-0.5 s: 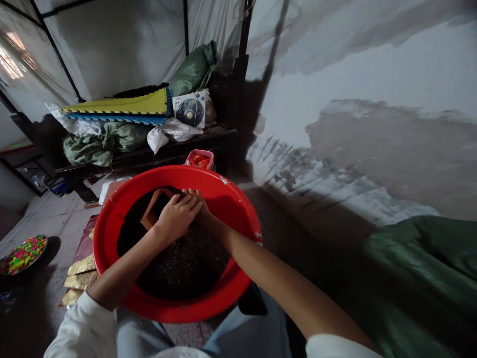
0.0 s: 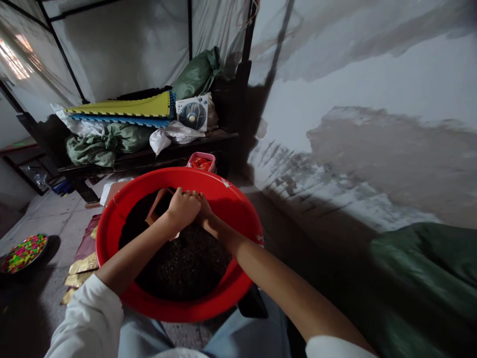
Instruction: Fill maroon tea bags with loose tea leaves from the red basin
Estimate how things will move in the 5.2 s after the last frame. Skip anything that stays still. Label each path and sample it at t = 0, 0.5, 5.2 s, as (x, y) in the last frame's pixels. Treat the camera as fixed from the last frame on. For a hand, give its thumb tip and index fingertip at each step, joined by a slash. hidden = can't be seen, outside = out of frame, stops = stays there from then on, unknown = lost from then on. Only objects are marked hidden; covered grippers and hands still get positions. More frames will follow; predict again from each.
left hand: (196, 206)/(198, 202) (198, 209)/(196, 199) (177, 203)/(176, 194)

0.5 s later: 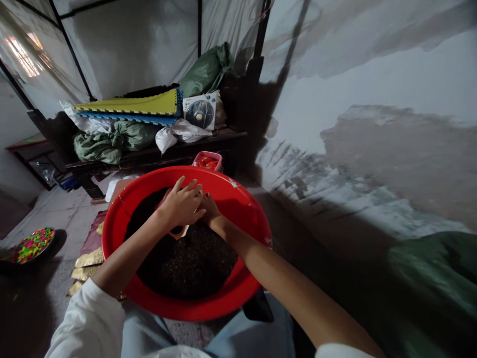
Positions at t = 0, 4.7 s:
left hand: (204, 208)/(202, 198) (183, 202)/(182, 193)

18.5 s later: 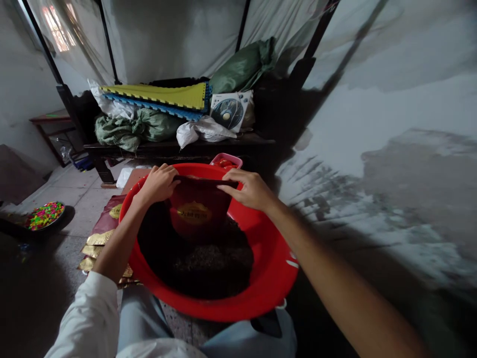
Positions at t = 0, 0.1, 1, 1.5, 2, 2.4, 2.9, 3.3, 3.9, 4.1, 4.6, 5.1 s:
maroon tea pouch with gold label: (197, 208) (196, 208) (195, 214) (193, 216) (192, 214) (193, 216) (195, 216) (196, 219) (196, 219) (196, 220) (198, 222) (200, 222)
left hand: (179, 182)/(177, 180) (179, 182)/(177, 181) (195, 188)/(195, 186) (199, 189)/(195, 189) (182, 188)/(180, 187) (179, 188)/(175, 187) (172, 190)/(169, 190) (176, 192)/(175, 191) (190, 195)/(189, 193) (191, 195)/(190, 194) (201, 196)/(200, 194) (206, 199)/(204, 197)
right hand: (219, 184)/(221, 188) (215, 186)/(216, 186) (210, 186)/(203, 185) (214, 188)/(209, 191) (213, 192)/(212, 193) (214, 193)/(219, 196) (228, 193)/(229, 194) (228, 193)/(224, 195) (221, 199)/(216, 197) (219, 199)/(216, 201) (213, 199)/(209, 199) (210, 199)/(209, 200)

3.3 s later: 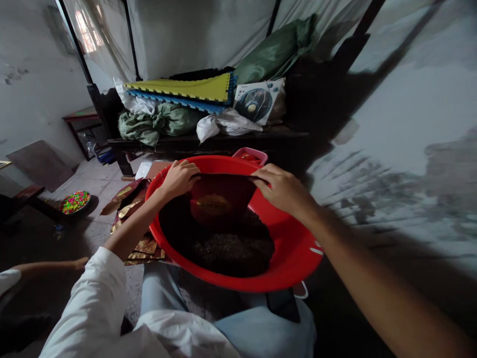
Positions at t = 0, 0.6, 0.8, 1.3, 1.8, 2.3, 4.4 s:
left hand: (199, 177)/(197, 177) (212, 180)/(211, 179) (214, 180)/(212, 180) (224, 181)/(223, 180) (229, 184)/(226, 182) (194, 174)/(192, 173) (48, 282)/(47, 283)
right hand: (252, 178)/(247, 181) (243, 184)/(239, 182) (242, 184)/(239, 186) (236, 183)/(231, 183) (233, 183)/(232, 184) (240, 180)/(250, 188) (205, 293)/(195, 257)

